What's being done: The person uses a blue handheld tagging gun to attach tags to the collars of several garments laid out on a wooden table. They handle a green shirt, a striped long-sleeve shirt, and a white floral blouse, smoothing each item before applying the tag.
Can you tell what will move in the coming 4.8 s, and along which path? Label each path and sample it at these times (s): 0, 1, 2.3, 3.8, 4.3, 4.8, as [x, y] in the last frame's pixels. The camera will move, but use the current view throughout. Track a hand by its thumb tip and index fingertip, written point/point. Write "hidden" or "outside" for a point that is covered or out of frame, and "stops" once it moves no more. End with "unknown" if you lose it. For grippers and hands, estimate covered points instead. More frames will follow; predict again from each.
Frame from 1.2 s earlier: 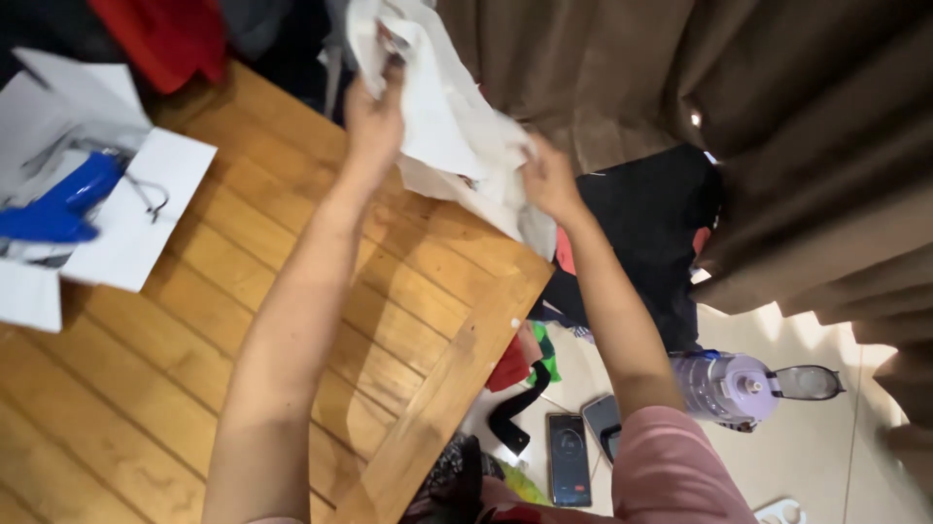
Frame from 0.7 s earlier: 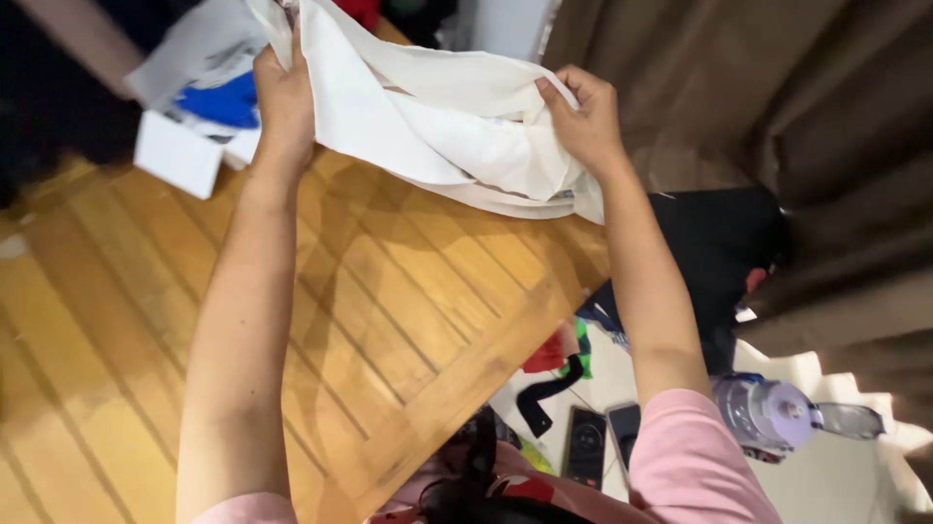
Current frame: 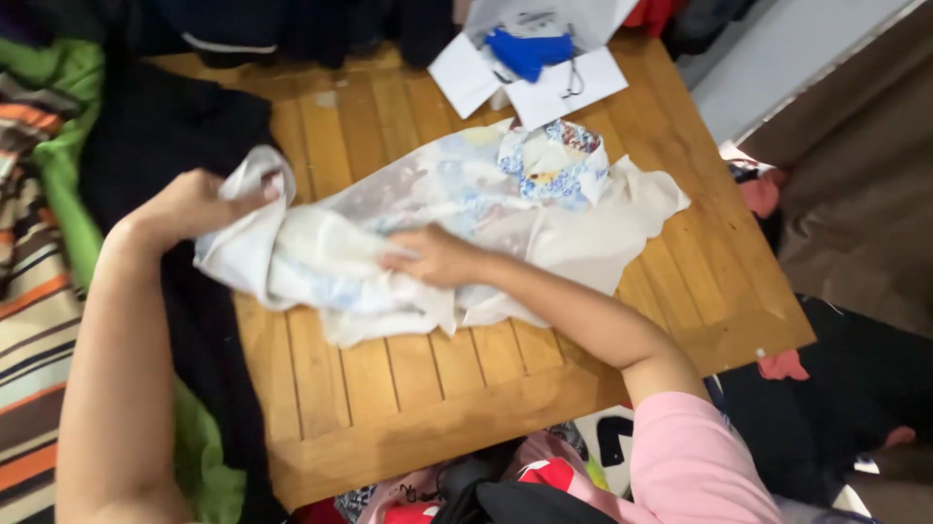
white floral blouse: [430, 233] [435, 276] [369, 201] [462, 289] [455, 276] [442, 294]
left hand: [278, 189]/[233, 226] [434, 170]/[437, 154] [201, 103]/[168, 59] [327, 214]/[319, 176] [292, 154]/[302, 190] [246, 212]/[226, 206]
right hand: [385, 262]/[394, 265] [518, 187]/[524, 173] [511, 62]/[497, 43] [541, 161]/[551, 144] [540, 147]/[547, 142] [529, 174]/[539, 159]

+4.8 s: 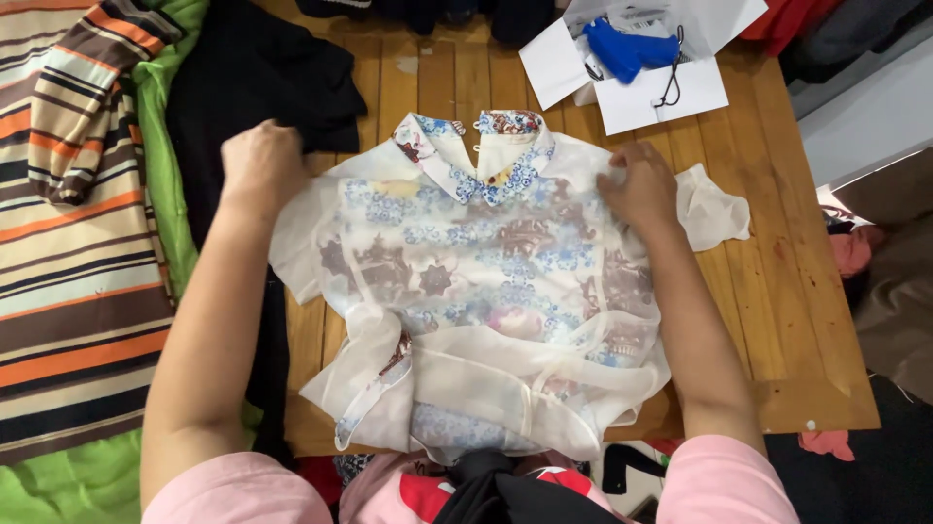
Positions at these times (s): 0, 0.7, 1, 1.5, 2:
white floral blouse: [481, 284] [475, 272] [472, 267] [461, 235] [465, 227]
left hand: [310, 164]/[294, 154] [359, 112]/[354, 88] [409, 163]/[394, 133] [385, 114]/[380, 92] [298, 196]/[272, 168]
right hand: [597, 179]/[612, 166] [553, 124]/[549, 113] [515, 172]/[516, 150] [498, 136]/[504, 105] [605, 185]/[606, 168]

